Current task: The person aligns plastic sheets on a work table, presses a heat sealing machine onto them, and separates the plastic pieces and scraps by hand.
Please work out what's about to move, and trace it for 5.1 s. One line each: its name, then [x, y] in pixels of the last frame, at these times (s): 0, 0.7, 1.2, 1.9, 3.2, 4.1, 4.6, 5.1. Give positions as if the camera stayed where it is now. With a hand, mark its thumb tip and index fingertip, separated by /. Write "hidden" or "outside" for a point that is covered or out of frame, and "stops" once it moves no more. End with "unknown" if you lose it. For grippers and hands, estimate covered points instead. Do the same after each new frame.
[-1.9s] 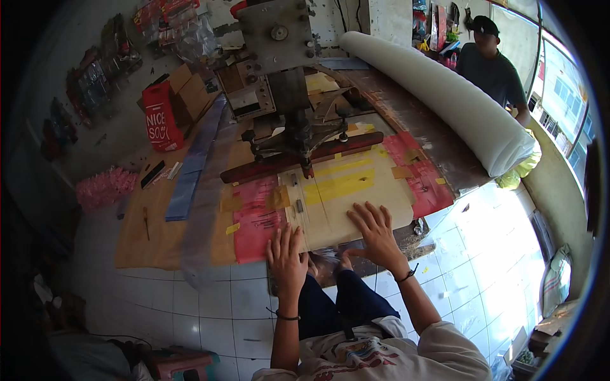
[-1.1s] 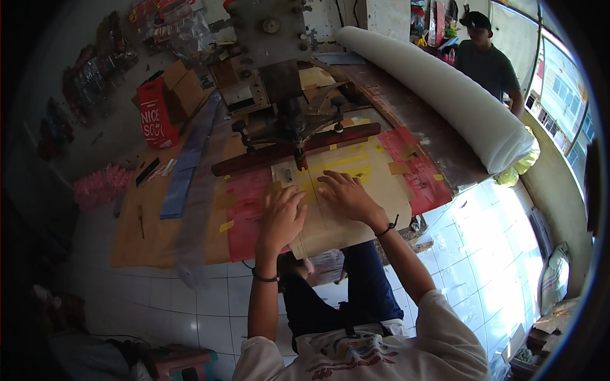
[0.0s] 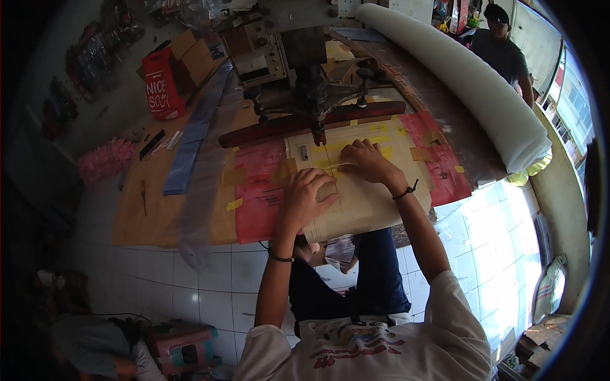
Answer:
clear plastic sheet: [338, 202] [349, 183] [362, 179] [368, 178] [416, 200] [420, 154] [219, 179] [486, 218]
left hand: [336, 198]/[333, 180] [331, 152]/[340, 164] [338, 153]/[345, 162] [326, 132]/[340, 153] [414, 151]/[411, 165] [445, 65]/[438, 76] unknown
right hand: [343, 167]/[343, 155] [380, 130]/[378, 103] [392, 121]/[391, 85] [401, 123]/[395, 74] [455, 172]/[424, 170] [385, 235]/[378, 227] [380, 266]/[378, 262] [500, 226]/[494, 222]

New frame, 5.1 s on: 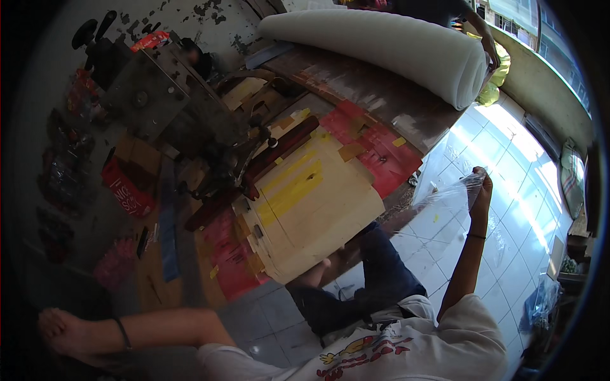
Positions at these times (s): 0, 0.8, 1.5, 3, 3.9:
clear plastic sheet: [405, 219] [325, 234] [303, 229] [305, 237] [298, 238]
right hand: [478, 170]/[472, 168] [275, 212]/[283, 203] [285, 201]/[277, 189] [270, 191]/[268, 182] [264, 191]/[262, 182]

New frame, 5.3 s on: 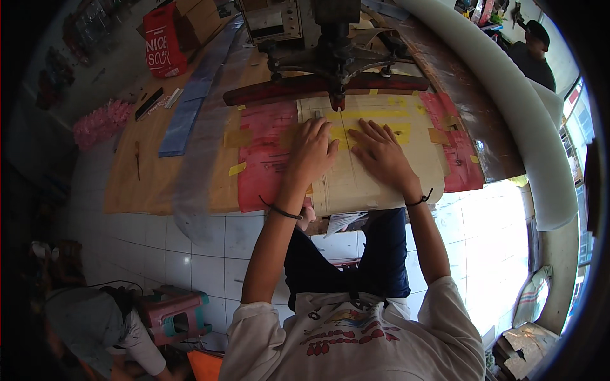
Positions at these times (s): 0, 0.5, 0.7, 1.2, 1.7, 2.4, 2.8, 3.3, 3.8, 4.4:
left hand: [335, 142]/[329, 123] [334, 139]/[328, 123] [335, 137]/[330, 120] [334, 138]/[331, 122] [333, 139]/[331, 122] [323, 142]/[318, 124] [327, 168]/[315, 141] [329, 168]/[316, 141] [327, 167]/[321, 139] [316, 197]/[301, 175]
right hand: [357, 150]/[354, 131] [357, 147]/[355, 130] [357, 146]/[356, 129] [371, 156]/[366, 144] [368, 158]/[364, 147] [368, 160]/[364, 147] [367, 159]/[363, 146] [367, 160]/[365, 144] [374, 158]/[373, 150] [393, 205]/[399, 169]

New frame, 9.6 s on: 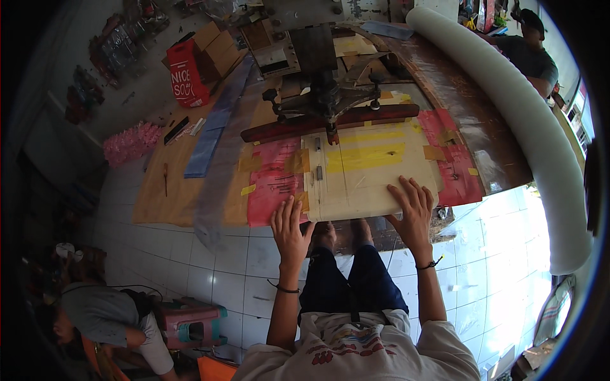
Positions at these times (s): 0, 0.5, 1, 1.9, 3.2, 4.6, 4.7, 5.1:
clear plastic sheet: [348, 197] [348, 197] [344, 197] [338, 201] [351, 195] [329, 221] [327, 223] [324, 194]

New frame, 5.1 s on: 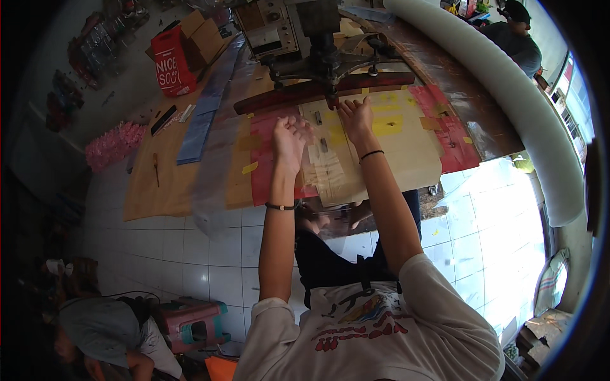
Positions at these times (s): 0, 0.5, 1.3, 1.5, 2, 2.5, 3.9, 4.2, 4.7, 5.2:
left hand: [284, 116]/[294, 122] [281, 108]/[289, 110] [291, 106]/[298, 106] [293, 106]/[301, 107] [296, 106]/[302, 107] [294, 106]/[301, 106] [280, 109]/[286, 111] stops
right hand: [369, 95]/[353, 100] [366, 97]/[336, 99] [378, 96]/[345, 98] [377, 95]/[344, 98] [381, 99]/[347, 96] [368, 94]/[333, 100] [376, 95]/[341, 97] stops

